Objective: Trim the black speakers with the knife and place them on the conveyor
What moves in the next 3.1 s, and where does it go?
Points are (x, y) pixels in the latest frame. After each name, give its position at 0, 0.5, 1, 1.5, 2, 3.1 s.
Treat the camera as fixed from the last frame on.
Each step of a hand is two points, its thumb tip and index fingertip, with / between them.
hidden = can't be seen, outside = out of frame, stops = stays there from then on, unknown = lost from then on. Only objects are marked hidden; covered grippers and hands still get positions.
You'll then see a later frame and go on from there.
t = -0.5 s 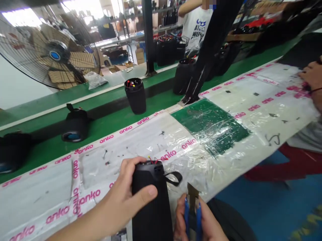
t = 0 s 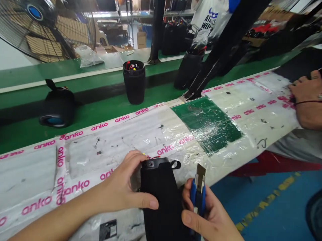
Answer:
black cylindrical speaker: (161, 201) (146, 212) (147, 206) (149, 206) (150, 206) (154, 215)
blue utility knife: (198, 196) (188, 197) (178, 198) (180, 203) (182, 204) (229, 203)
left hand: (160, 209)/(152, 164) (156, 220)/(151, 183) (160, 218)/(153, 182) (165, 217)/(157, 183) (166, 216)/(156, 189) (163, 206)/(153, 191)

